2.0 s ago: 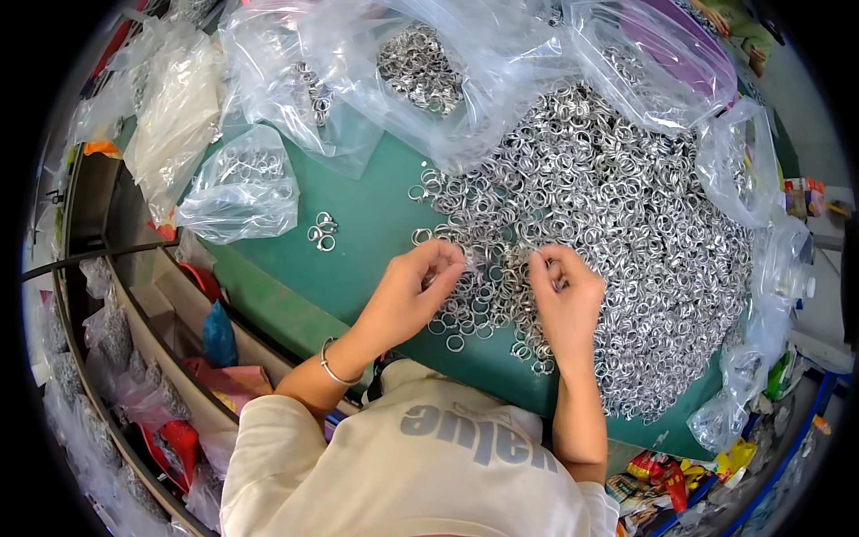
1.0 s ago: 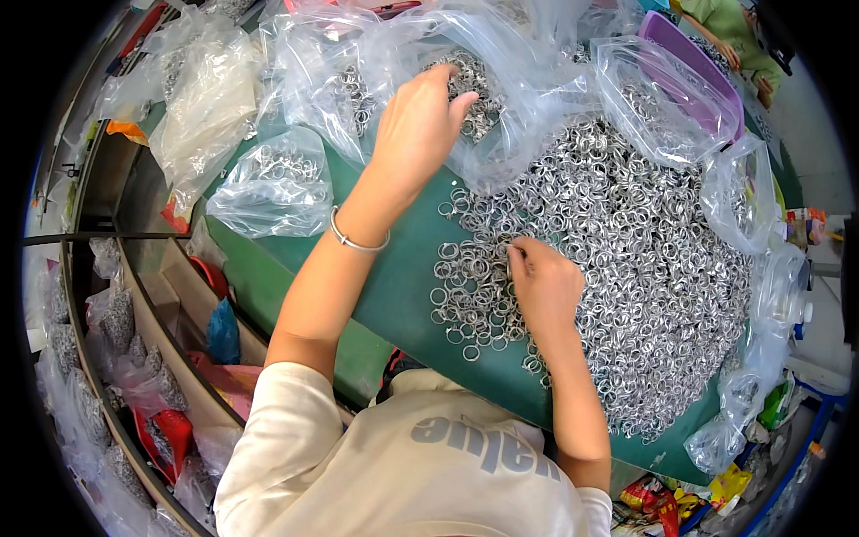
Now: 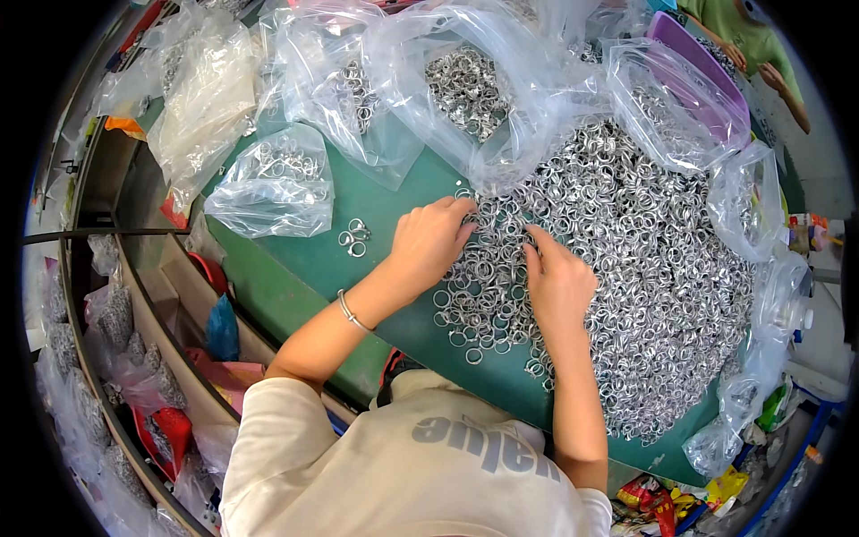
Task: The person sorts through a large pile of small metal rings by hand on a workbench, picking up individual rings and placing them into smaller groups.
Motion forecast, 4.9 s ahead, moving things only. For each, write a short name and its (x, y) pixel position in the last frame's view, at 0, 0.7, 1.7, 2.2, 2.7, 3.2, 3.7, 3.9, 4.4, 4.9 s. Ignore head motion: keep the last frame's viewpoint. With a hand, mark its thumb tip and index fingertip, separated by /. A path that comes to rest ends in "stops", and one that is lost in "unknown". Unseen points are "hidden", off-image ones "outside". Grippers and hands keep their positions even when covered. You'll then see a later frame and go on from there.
handful of silver rings: hidden hidden (472, 249) (473, 265) (539, 303) (513, 302) (517, 308) (543, 318) (586, 364) (578, 381)
wide shiny silver ring: hidden hidden hidden (773, 127) (773, 127) (776, 132) (764, 152) (710, 264) (638, 385) (632, 402)
left hand: (472, 223)/(471, 209) (500, 242)/(502, 230) (479, 223)/(495, 225) (483, 234)/(511, 238) (548, 266)/(561, 277) (535, 272)/(546, 276) (543, 274)/(557, 275) (577, 287)/(594, 284) (630, 382)/(638, 367) (621, 402)/(629, 391)
right hand: (532, 246)/(537, 235) (529, 256)/(532, 248) (516, 253)/(524, 246) (585, 279)/(567, 252) (573, 308)/(571, 298) (780, 154)/(794, 146) (764, 166)/(776, 164) (706, 280)/(729, 268) (633, 398)/(661, 385) (617, 415)/(647, 403)

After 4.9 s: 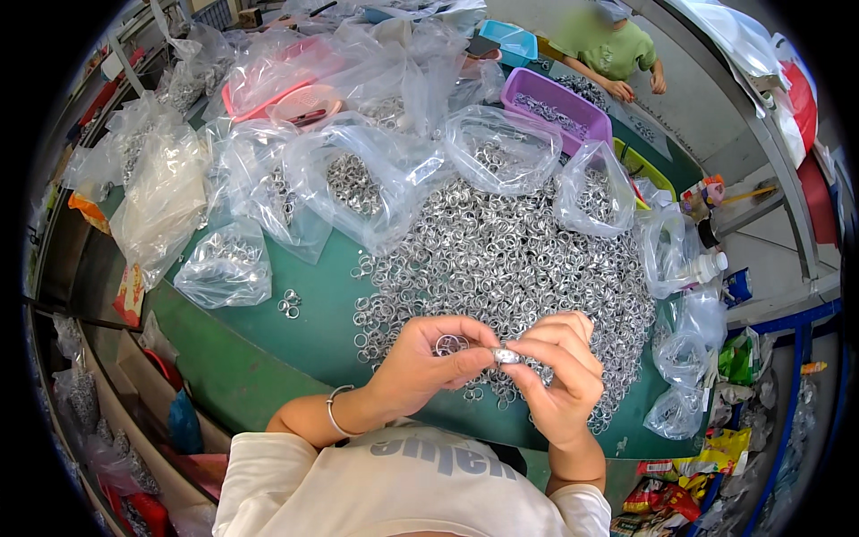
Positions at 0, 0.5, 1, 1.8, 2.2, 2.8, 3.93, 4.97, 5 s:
handful of silver rings: (450, 346) (446, 357) (446, 357) (464, 320) hidden hidden (357, 339) hidden hidden
wide shiny silver ring: (506, 356) (497, 355) (494, 356) (528, 310) (645, 151) hidden hidden hidden hidden
left hand: (490, 353)/(498, 347) (487, 375)/(489, 362) (488, 379)/(485, 366) (496, 320)/(507, 314) (452, 288)/(462, 285) (438, 284)/(448, 277) (377, 325)/(380, 312) (358, 324)/(357, 315) (358, 323)/(358, 314)
right hand: (497, 368)/(510, 345) (493, 369)/(509, 337) (485, 371)/(500, 335) (532, 307)/(530, 295) (644, 148)/(646, 159) (634, 127)/(635, 134) (419, 342)/(423, 319) (411, 341)/(415, 323) (418, 340)/(423, 326)

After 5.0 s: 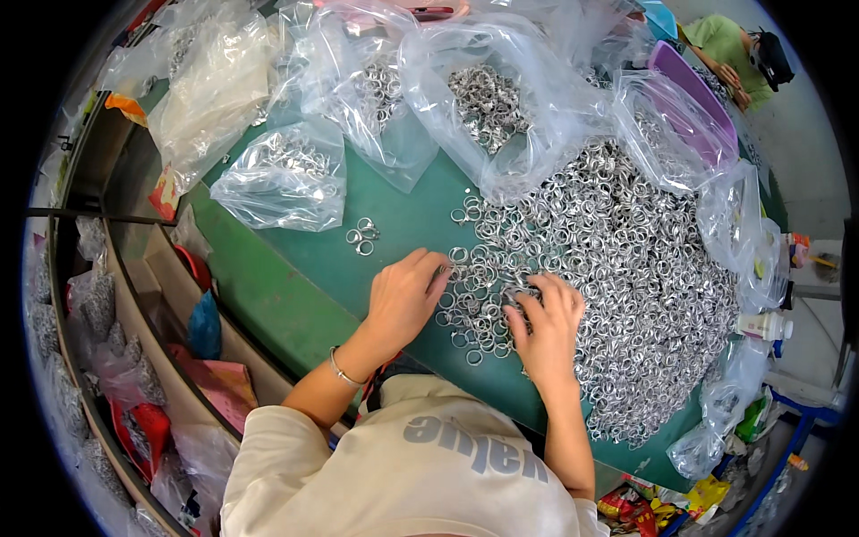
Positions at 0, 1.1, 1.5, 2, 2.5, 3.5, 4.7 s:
handful of silver rings: hidden hidden hidden (454, 261) (469, 287) (470, 298) (476, 319)
small bunch of silver rings: hidden hidden hidden (521, 293) (530, 304) (535, 335) hidden
silver signet ring: hidden hidden hidden hidden hidden (500, 311) (525, 336)
left hand: (443, 275)/(446, 265) (468, 278)/(471, 269) (477, 269)/(476, 267) (489, 269)/(493, 274) (498, 291)/(509, 285) (500, 300)/(505, 303) (512, 331)/(525, 317)
right hand: (508, 311)/(518, 297) (546, 290)/(557, 278) (532, 284)/(535, 281) (527, 292)/(519, 284) (517, 299)/(512, 285) (497, 332)/(519, 321) (535, 330)/(533, 343)

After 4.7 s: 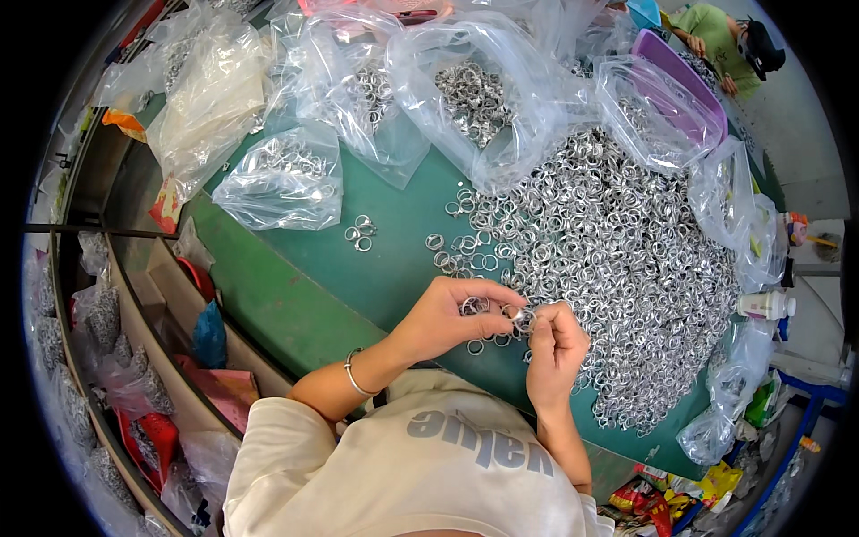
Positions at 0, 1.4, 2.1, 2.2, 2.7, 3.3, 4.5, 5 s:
handful of silver rings: (474, 306) hidden hidden hidden (399, 277) hidden (396, 277) hidden
small bunch of silver rings: hidden (533, 329) (528, 287) (523, 278) (528, 260) hidden hidden hidden
silver signet ring: (522, 320) (382, 233) stops
thin silver ring: hidden (440, 243) (430, 226) stops
left hand: (510, 316)/(522, 302) (437, 254)/(439, 245) (430, 254)/(438, 240) (434, 256)/(442, 246) (398, 242)/(408, 267) (424, 255)/(423, 279) (418, 272)/(426, 275) (416, 278)/(420, 271)
right hand: (533, 315)/(532, 328) (536, 322)/(535, 314) (519, 286)/(511, 271) (522, 273)/(510, 253) (502, 262)/(498, 254) (480, 262)/(478, 258) (459, 275)/(466, 260) (501, 280)/(506, 277)

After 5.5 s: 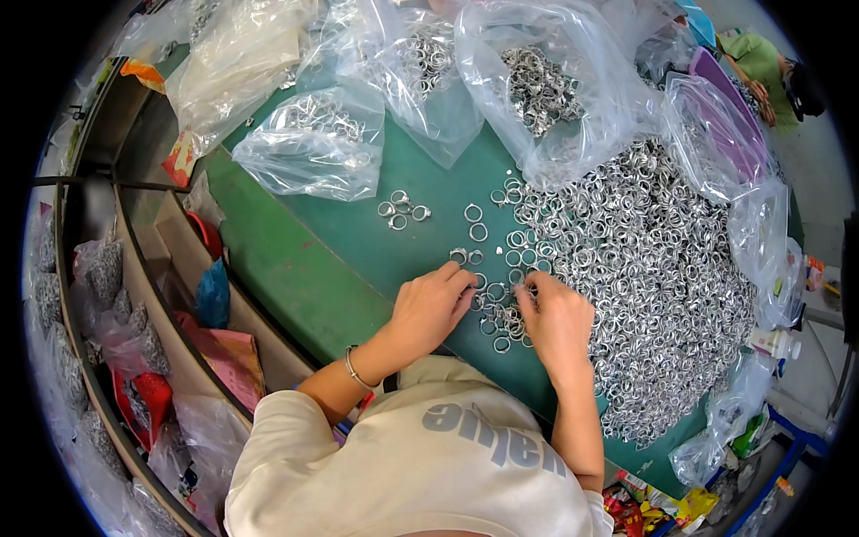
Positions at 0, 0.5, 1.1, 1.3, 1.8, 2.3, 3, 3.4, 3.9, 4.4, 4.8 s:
handful of silver rings: hidden hidden hidden hidden hidden (475, 312) (443, 319) (430, 305) (429, 272) (442, 284) (446, 294)
small bunch of silver rings: hidden hidden hidden (559, 315) (553, 318) (548, 321) (546, 310) (552, 306) (560, 302) (553, 290) (563, 343)
left hand: (470, 293)/(474, 282) (488, 298)/(492, 287) (465, 298)/(467, 282) (472, 313)/(476, 293) (457, 299)/(463, 275) (502, 312)/(505, 291) (462, 291)/(479, 296) (460, 293)/(474, 299) (448, 263)/(448, 239) (466, 250)/(482, 251) (485, 314)/(490, 301)
right hand: (524, 290)/(533, 286) (525, 267)/(536, 271) (521, 290)/(523, 291) (565, 287)/(563, 295) (499, 303)/(508, 293) (521, 302)/(518, 301) (533, 287)/(536, 277) (488, 311)/(499, 302) (573, 277)/(568, 283) (560, 246)/(538, 255) (532, 332)/(542, 310)

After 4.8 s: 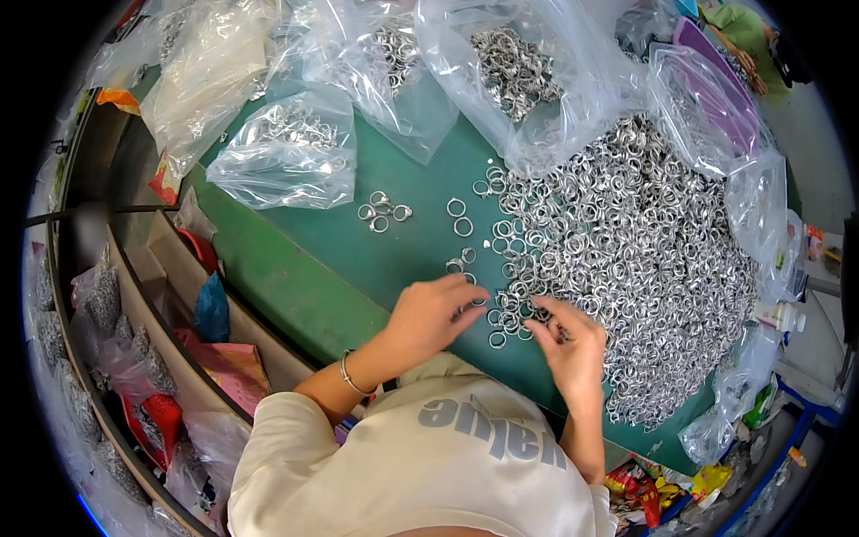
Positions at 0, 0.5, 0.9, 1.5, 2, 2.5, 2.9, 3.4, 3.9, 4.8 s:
handful of silver rings: (435, 293) (441, 306) (446, 317) (456, 322) (465, 327) (473, 332) (481, 336) (475, 338) (455, 326) hidden
small bunch of silver rings: (561, 333) (564, 333) (567, 332) (571, 332) (579, 348) (557, 325) (547, 357) (539, 370) (548, 356) (562, 336)
silver ring with setting: hidden hidden hidden hidden hidden hidden (531, 321) (518, 325) (502, 317) (424, 230)
left hand: (478, 309)/(483, 296) (490, 304)/(493, 282) (466, 293)/(487, 291) (481, 316)/(489, 300) (490, 332)/(495, 312) (490, 331)/(495, 312) (514, 340)/(524, 306) (505, 334)/(512, 323) (488, 323)/(492, 314) (419, 243)/(417, 236)
right hand: (529, 324)/(537, 301) (532, 320)/(530, 304) (528, 308)/(523, 295) (551, 305)/(554, 304) (583, 319)/(573, 320) (530, 306)/(530, 305) (544, 318)/(534, 322) (531, 328)/(525, 337) (524, 320)/(532, 305) (544, 315)/(546, 315)

